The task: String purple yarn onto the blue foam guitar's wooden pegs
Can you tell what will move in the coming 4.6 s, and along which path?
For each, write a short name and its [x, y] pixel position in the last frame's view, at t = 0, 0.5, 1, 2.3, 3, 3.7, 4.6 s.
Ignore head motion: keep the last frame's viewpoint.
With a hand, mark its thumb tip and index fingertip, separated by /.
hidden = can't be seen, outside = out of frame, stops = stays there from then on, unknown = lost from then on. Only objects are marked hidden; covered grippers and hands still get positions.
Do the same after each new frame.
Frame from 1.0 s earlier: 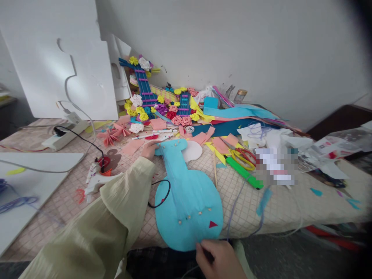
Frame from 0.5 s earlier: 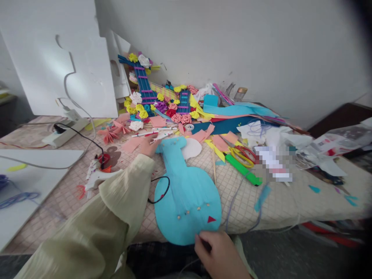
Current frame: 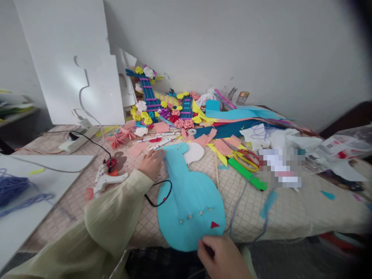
purple yarn strand: [198, 238] [197, 238] [197, 237] [204, 232] [201, 218] [194, 203] [180, 174]
left hand: [159, 162]/[167, 155] [160, 161]/[166, 153] [160, 159]/[166, 153] [185, 230]/[193, 221] [187, 235]/[193, 225] [188, 239]/[194, 226] [188, 239]/[194, 226]
right hand: [201, 242]/[207, 262] [200, 241]/[204, 259] [200, 241]/[205, 260] [206, 231]/[216, 249] [206, 224]/[213, 234] [193, 204]/[201, 205] [180, 173]/[183, 170]

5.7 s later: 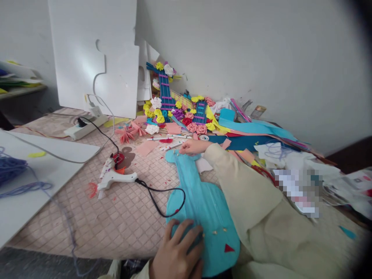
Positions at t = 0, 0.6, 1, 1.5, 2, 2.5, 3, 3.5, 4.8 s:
purple yarn strand: [180, 153] [175, 155] [175, 154] [174, 154] [172, 155] [172, 154] [173, 154] [175, 154] [188, 172]
left hand: [205, 258]/[206, 244] [205, 259]/[205, 244] [205, 260]/[207, 245] [205, 263]/[207, 246] [206, 254]/[203, 242] [199, 253]/[206, 233] [175, 170]/[176, 170] [173, 163]/[176, 160] [177, 165]/[176, 164]
right hand: [178, 153]/[184, 156] [173, 153]/[177, 153] [173, 153]/[177, 153] [172, 151]/[175, 152] [169, 152]/[173, 152] [170, 153]/[173, 153] [171, 154]/[172, 152] [173, 154]/[174, 152] [192, 178]/[192, 180]

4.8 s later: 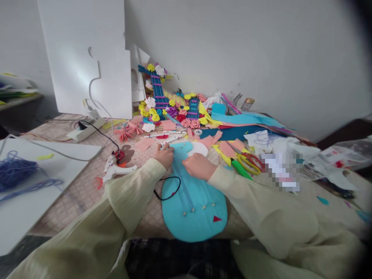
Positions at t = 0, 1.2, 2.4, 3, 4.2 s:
purple yarn strand: [183, 163] [223, 249] [229, 226] [236, 213] [222, 217]
left hand: [173, 158]/[173, 157] [170, 156]/[173, 156] [209, 248]/[222, 240] [207, 241]/[220, 235] [198, 239]/[214, 235]
right hand: [187, 167]/[187, 169] [229, 254]/[222, 258] [232, 229]/[226, 230] [239, 214]/[236, 216] [225, 218]/[226, 228]

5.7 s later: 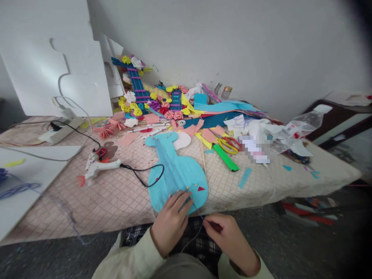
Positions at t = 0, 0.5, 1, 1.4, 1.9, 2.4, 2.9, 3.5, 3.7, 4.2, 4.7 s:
purple yarn strand: [202, 219] [210, 212] [216, 200] [212, 177] [188, 164] [181, 157] [183, 148] [173, 136] [169, 134] stops
left hand: [183, 213]/[196, 203] [185, 213]/[196, 202] [185, 213]/[197, 203] [184, 214]/[196, 202] [185, 213]/[197, 202] [186, 214]/[196, 204] [192, 215]/[196, 203] [194, 212]/[194, 202] stops
right hand: [206, 222]/[204, 231] [212, 215]/[210, 222] [218, 202]/[218, 207] [214, 176]/[214, 180] [187, 163]/[189, 163] [182, 161]/[181, 157] [184, 151]/[184, 148] [172, 138]/[175, 138] [166, 134]/[170, 134] [163, 135]/[165, 134] [163, 135]/[165, 134]

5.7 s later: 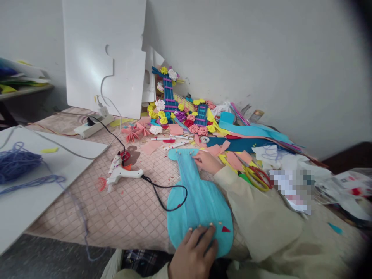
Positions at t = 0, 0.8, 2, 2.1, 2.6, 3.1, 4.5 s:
purple yarn strand: [194, 159] [217, 204] [225, 239] [226, 242] [223, 241] [230, 234] [220, 211]
left hand: [216, 257]/[216, 244] [207, 259]/[220, 246] [204, 258]/[221, 247] [204, 258]/[220, 247] [214, 259]/[224, 242] [216, 253]/[227, 236] [186, 163]/[194, 160]
right hand: [192, 161]/[193, 160] [217, 202]/[209, 190] [227, 241]/[226, 255] [229, 241]/[229, 261] [226, 238]/[226, 252] [230, 234]/[237, 252] [223, 211]/[229, 219]

